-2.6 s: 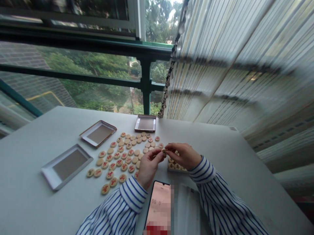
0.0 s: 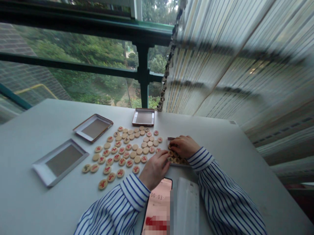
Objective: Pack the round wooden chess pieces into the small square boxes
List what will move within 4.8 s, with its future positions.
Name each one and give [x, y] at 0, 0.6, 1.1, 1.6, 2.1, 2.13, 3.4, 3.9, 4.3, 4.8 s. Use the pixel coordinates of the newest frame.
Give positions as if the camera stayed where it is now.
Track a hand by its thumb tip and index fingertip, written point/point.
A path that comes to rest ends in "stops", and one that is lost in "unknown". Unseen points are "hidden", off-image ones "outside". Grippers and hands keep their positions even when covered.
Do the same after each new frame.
round wooden chess piece with black character: [116, 134] [116, 134] [116, 134] [116, 134] hidden hidden hidden [118, 130] [116, 128] [122, 127]
left hand: [169, 161]/[174, 155] [169, 162]/[174, 155] [169, 161]/[173, 154] [168, 160]/[170, 153] [119, 137]/[121, 132] [117, 137]/[119, 131] [115, 134]/[121, 133] [118, 132]/[119, 134] [118, 129]/[119, 127] [127, 129]/[128, 123]
right hand: [172, 147]/[170, 146] [173, 148]/[170, 147] [177, 139]/[174, 139] [177, 139]/[174, 137] [166, 138]/[162, 137] [164, 137]/[160, 136] [137, 136]/[135, 137] [139, 137]/[137, 137] [142, 135]/[140, 136] [154, 134]/[151, 133]

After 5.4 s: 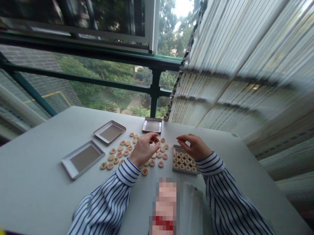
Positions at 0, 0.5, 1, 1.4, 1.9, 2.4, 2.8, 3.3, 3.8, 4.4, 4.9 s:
round wooden chess piece with black character: [156, 140] [168, 143] [176, 145] [174, 145] [175, 144] [176, 144] [176, 144] [177, 145] [177, 146] [178, 143] [178, 145]
left hand: [160, 142]/[160, 136] [171, 146]/[171, 138] [176, 147]/[177, 138] [177, 148]/[177, 140] [176, 145]/[176, 144] [177, 144]/[179, 145] [178, 144]/[177, 145] [178, 145]/[178, 145] [178, 144]/[178, 146] [176, 145]/[176, 143] [176, 168]/[178, 151]
right hand: [180, 142]/[176, 140] [182, 144]/[179, 142] [179, 145]/[177, 145] [177, 146]/[175, 145] [178, 146]/[175, 145] [177, 145]/[175, 145] [178, 146]/[174, 145] [179, 146]/[176, 145] [178, 150]/[175, 145] [179, 146]/[177, 142] [178, 147]/[177, 145]

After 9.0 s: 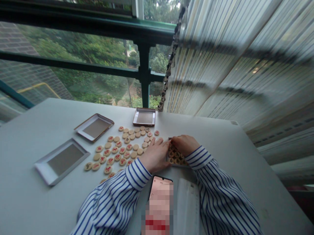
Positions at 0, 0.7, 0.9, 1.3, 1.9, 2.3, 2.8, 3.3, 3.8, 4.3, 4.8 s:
round wooden chess piece with black character: [147, 130] [147, 130] [147, 130] [147, 130] [147, 130] [147, 130] [147, 130] [146, 128] [147, 128] [146, 127] [155, 132]
right hand: [175, 142]/[174, 143] [174, 143]/[173, 144] [174, 143]/[173, 144] [174, 143]/[173, 144] [174, 143]/[174, 144] [173, 139]/[173, 138] [155, 131]/[156, 129] [147, 130]/[150, 131] [147, 130]/[150, 130] [147, 131]/[147, 128] [156, 136]/[154, 131]

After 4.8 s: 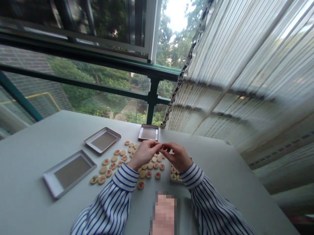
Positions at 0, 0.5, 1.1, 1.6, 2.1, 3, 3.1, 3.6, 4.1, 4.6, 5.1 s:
round wooden chess piece with black character: [161, 148] [172, 154] [175, 155] [175, 154] [177, 155] [180, 157] [180, 157] [179, 158] stops
left hand: [164, 145]/[164, 147] [172, 151]/[174, 152] [176, 155]/[176, 154] [176, 156]/[175, 154] [177, 155]/[177, 154] [174, 170]/[174, 160] [174, 170]/[175, 160] [173, 170]/[174, 163] [172, 169]/[174, 160] stops
right hand: [162, 151]/[160, 147] [174, 158]/[172, 152] [174, 157]/[175, 156] [177, 157]/[174, 155] [177, 160]/[174, 153] [181, 157]/[180, 157] [181, 159]/[180, 157] [180, 159]/[181, 159] stops

